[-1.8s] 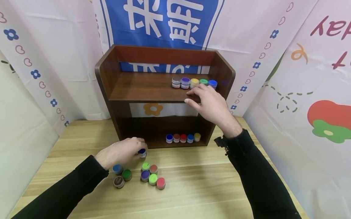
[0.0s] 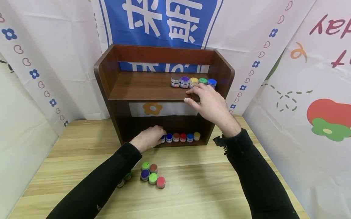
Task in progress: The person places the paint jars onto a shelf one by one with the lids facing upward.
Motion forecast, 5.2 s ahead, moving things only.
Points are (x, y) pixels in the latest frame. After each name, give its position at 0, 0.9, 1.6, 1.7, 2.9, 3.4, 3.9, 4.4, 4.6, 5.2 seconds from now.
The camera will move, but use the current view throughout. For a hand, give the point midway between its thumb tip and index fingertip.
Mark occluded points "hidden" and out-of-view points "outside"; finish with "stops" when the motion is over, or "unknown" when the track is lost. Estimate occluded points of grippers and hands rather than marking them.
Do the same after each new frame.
light green paint jar: (145, 166) (145, 166) (145, 166) (145, 166) (145, 160) (144, 157) (144, 156) (147, 152) (147, 149) (151, 142)
left hand: (159, 139) (151, 139) (146, 156) (146, 158) (145, 161) (146, 156) (144, 159) (146, 154) (146, 150) (149, 143)

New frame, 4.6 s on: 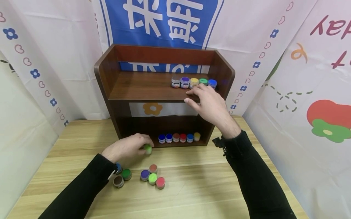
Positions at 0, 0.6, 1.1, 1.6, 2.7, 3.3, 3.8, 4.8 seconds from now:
light green paint jar: (148, 149) (151, 142) (153, 139) stops
left hand: (146, 150) (150, 143) (151, 139) (152, 140) (153, 148) (154, 164) (153, 171) (152, 167)

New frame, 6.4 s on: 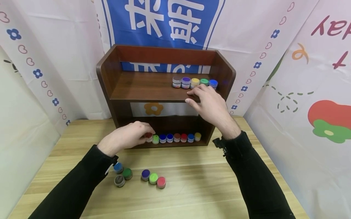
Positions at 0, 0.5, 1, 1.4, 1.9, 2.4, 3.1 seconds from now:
left hand: (147, 138) (146, 137) (146, 140) (147, 139) (148, 140) (150, 152) (146, 171)

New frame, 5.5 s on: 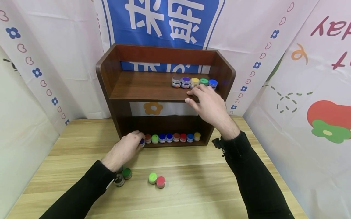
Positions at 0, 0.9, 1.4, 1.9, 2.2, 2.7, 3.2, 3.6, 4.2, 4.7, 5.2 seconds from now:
dark green paint jar: (127, 174) (127, 174) (127, 174) (127, 174) (127, 174) (127, 174) (127, 174) (127, 172) (131, 167) stops
left hand: (139, 143) (138, 138) (138, 138) (139, 140) (137, 147) (132, 161) (130, 175) (128, 176) (132, 172) (132, 166) (132, 168)

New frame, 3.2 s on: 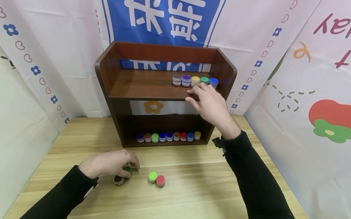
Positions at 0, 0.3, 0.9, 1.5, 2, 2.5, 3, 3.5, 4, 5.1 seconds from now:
dark green paint jar: (127, 172) (127, 172) (131, 166) (132, 165) (132, 165) (134, 160) (134, 150) (133, 142) hidden hidden
left hand: (130, 174) (127, 175) (131, 171) (132, 165) (132, 167) (133, 161) (130, 151) (128, 142) (128, 139) (133, 141)

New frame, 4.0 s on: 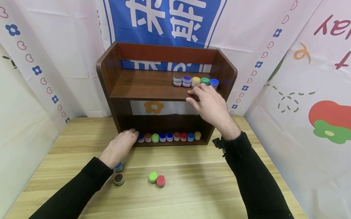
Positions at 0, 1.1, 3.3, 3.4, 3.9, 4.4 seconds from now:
light blue paint jar: (118, 167) (118, 167) (120, 164) (121, 162) (128, 153) (134, 142)
left hand: (129, 139) (133, 141) (118, 165) (120, 164) (127, 155) (134, 143)

